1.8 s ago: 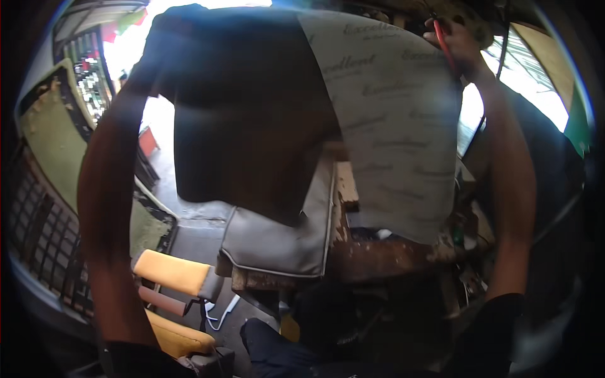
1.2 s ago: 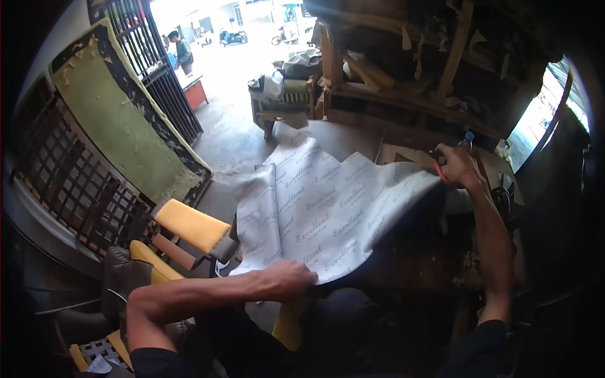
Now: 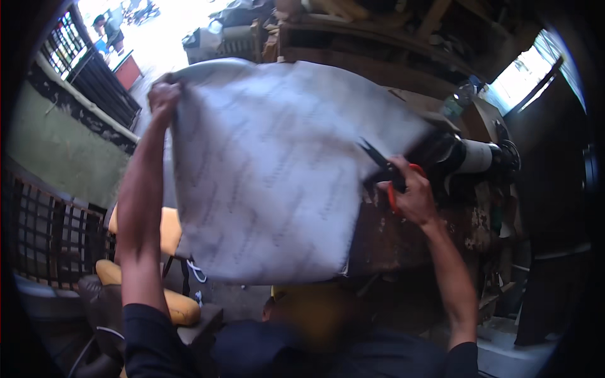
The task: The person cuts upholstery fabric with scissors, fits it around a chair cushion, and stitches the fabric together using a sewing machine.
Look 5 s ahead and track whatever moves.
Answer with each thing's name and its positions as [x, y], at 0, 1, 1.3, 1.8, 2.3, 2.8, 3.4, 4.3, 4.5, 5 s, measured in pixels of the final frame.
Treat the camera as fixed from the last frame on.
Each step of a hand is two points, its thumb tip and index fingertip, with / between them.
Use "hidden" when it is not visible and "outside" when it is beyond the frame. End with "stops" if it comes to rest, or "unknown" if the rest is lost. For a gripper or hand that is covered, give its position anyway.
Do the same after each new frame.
orange-handled scissors: [393, 174] [418, 211] [445, 232] [462, 255] [462, 255] [462, 255] [462, 255] [454, 242] [440, 283] [410, 315]
large gray upholstery sheet with printed backing: [276, 168] [311, 164] [318, 120] [293, 159] [359, 123] [365, 98] [318, 193] [295, 173] [304, 177] [308, 183]
left hand: [183, 82]/[177, 78] [399, 73]/[395, 63] outside/[349, 0] [264, 128]/[264, 90] [162, 41]/[169, 41] unknown
right hand: [382, 186]/[390, 161] [413, 230]/[424, 203] [448, 240]/[458, 213] [408, 137]/[406, 110] [524, 137]/[520, 127] [521, 276]/[511, 251] [422, 244]/[416, 229] [445, 265]/[454, 241] [429, 301]/[436, 279] [396, 333]/[394, 322]

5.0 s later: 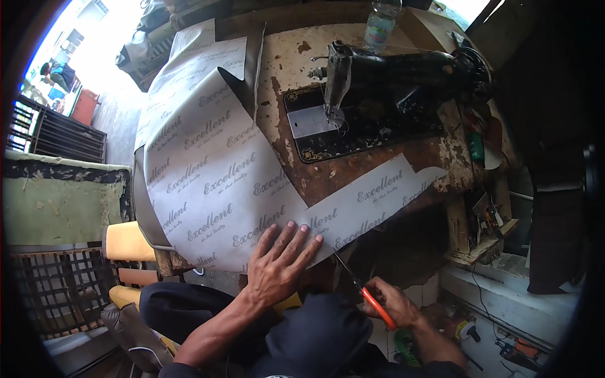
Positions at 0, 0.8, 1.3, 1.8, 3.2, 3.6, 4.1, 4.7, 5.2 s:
orange-handled scissors: [365, 292] [343, 275] [338, 267] [330, 257] [345, 317] [348, 292] [444, 351] [369, 275] [232, 204]
large gray upholstery sheet with printed backing: [216, 165] [218, 172] [218, 173] [217, 170] [232, 196] [205, 188] [189, 184] [174, 136] [163, 145]
left hand: [305, 266]/[318, 239] [304, 275]/[323, 255] [309, 283]/[327, 264] [305, 290]/[325, 270] [257, 291]/[256, 273] [238, 286]/[258, 250] outside/[297, 373] [166, 96]/[169, 89] [208, 142]/[199, 118]
right hand: [358, 310]/[363, 292] [337, 297]/[347, 284] [331, 287]/[340, 272] [324, 272]/[331, 260] [338, 326]/[343, 307] [323, 305]/[335, 238] [433, 282]/[476, 246] [356, 248]/[396, 210] [266, 220]/[286, 185]

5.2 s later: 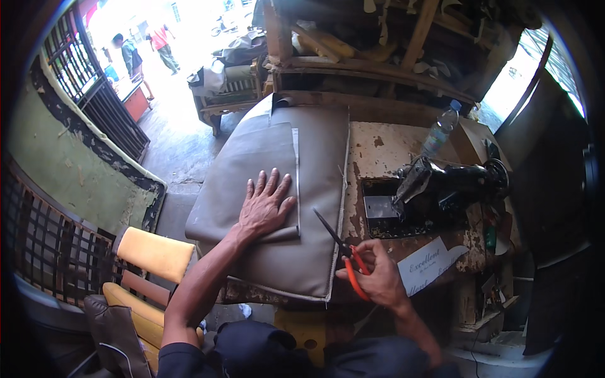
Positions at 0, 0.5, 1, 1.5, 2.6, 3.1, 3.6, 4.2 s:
orange-handled scissors: [347, 253] [291, 208] [300, 204] [348, 217] [360, 245] [375, 258] [349, 319] [336, 306]
large gray upholstery sheet with printed backing: [248, 184] [243, 187] [247, 185] [269, 194] [271, 217] [277, 215] stops
left hand: [293, 199]/[286, 175] [192, 197]/[186, 196] [200, 208]/[198, 206] [223, 234]/[221, 231] [236, 275]/[234, 274] [265, 280]/[257, 266] [299, 282]/[304, 273] [300, 284]/[304, 273]
right hand: [341, 274]/[359, 251] [282, 219]/[302, 200] [287, 214]/[309, 205] [331, 226]/[342, 208] [348, 254]/[358, 236] [361, 267]/[376, 246] [340, 332]/[356, 326] [326, 315]/[338, 313]

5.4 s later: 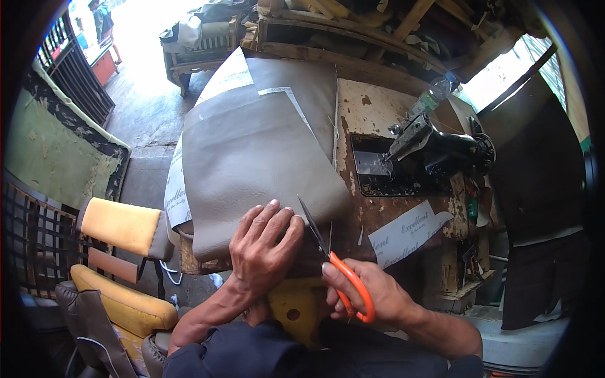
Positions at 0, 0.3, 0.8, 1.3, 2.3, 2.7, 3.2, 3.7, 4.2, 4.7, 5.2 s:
orange-handled scissors: [333, 259] [324, 246] [316, 232] [297, 201] [276, 169] [266, 148] [265, 147] [259, 144] [261, 145] [260, 145] [257, 138]
large gray upholstery sheet with printed backing: [255, 165] [256, 166] [251, 167] [242, 169] [224, 171] [220, 168] [218, 170] [226, 173] [233, 171] stops
left hand: [292, 233]/[295, 220] [293, 236]/[295, 223] [292, 240]/[295, 225] [288, 246]/[292, 230] [281, 246]/[284, 237] [278, 249]/[281, 240] [278, 250]/[280, 240] [189, 149]/[176, 150] [192, 154]/[175, 147] [237, 158]/[233, 139] unknown
right hand: [322, 266]/[327, 287] [314, 247]/[319, 275] [311, 234]/[313, 267] [297, 200]/[302, 240] [272, 162]/[292, 202] [266, 143]/[276, 182] [263, 142]/[280, 178] [259, 137]/[274, 169] [257, 138]/[279, 171] [258, 141]/[276, 170] [256, 128]/[274, 160]

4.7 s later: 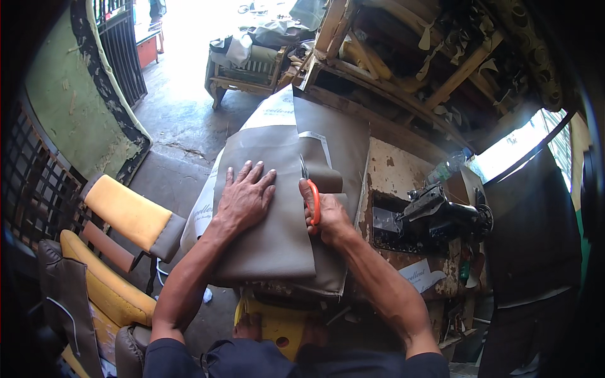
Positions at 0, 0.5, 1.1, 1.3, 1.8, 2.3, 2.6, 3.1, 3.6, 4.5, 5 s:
orange-handled scissors: [310, 186] [308, 179] [304, 164] [308, 166] [304, 153] [305, 151] [381, 211] [425, 274] [430, 273] stops
large gray upholstery sheet with printed backing: [265, 200] [265, 199] [266, 198] [268, 196] [268, 195] [267, 194] [258, 199] [144, 174] hidden hidden hidden
small pointed fabric offcut: [419, 276] [419, 276] [419, 276] [419, 276] [419, 276] [419, 276] [419, 276] [419, 276] [413, 283] [406, 291] [479, 272]
long gray fabric strip: hidden hidden hidden hidden hidden hidden [325, 182] [325, 182] [327, 193] [278, 218] [294, 220]
right hand: [301, 180]/[308, 209] [301, 168]/[308, 200] [295, 156]/[303, 185] [296, 157]/[305, 186] [294, 148]/[302, 175] [298, 145]/[300, 169] [368, 218]/[378, 206] [428, 274]/[436, 259] [348, 257]/[342, 231] [391, 321]/[391, 295] [503, 267]/[501, 264]

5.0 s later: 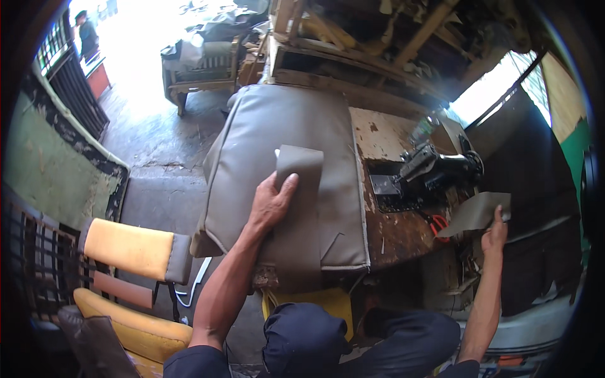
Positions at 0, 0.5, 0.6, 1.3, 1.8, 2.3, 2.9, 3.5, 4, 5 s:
small pointed fabric offcut: [477, 213] [476, 233] hidden hidden hidden hidden hidden hidden hidden hidden
long gray fabric strip: [297, 208] [309, 206] [316, 199] [332, 211] [326, 226] [352, 208] [364, 214] [362, 203] [360, 199] [358, 200]
gray piped cushion cover: [284, 175] [284, 175] [284, 175] [283, 163] [257, 175] [251, 157] [185, 94] [64, 194] [39, 305] hidden
left hand: [294, 175]/[295, 172] [302, 169]/[293, 163] [332, 181]/[319, 178] [199, 254]/[189, 245] [137, 243]/[126, 230] [259, 253]/[274, 227] [100, 97]/[92, 92] unknown
right hand: [499, 205]/[496, 202] [462, 249]/[477, 219] [421, 241]/[435, 208] [330, 209]/[329, 199] [337, 220]/[337, 208] [379, 225]/[369, 216] [378, 227]/[370, 230] [376, 220]/[375, 227] [370, 220]/[372, 232] [368, 220]/[371, 229]

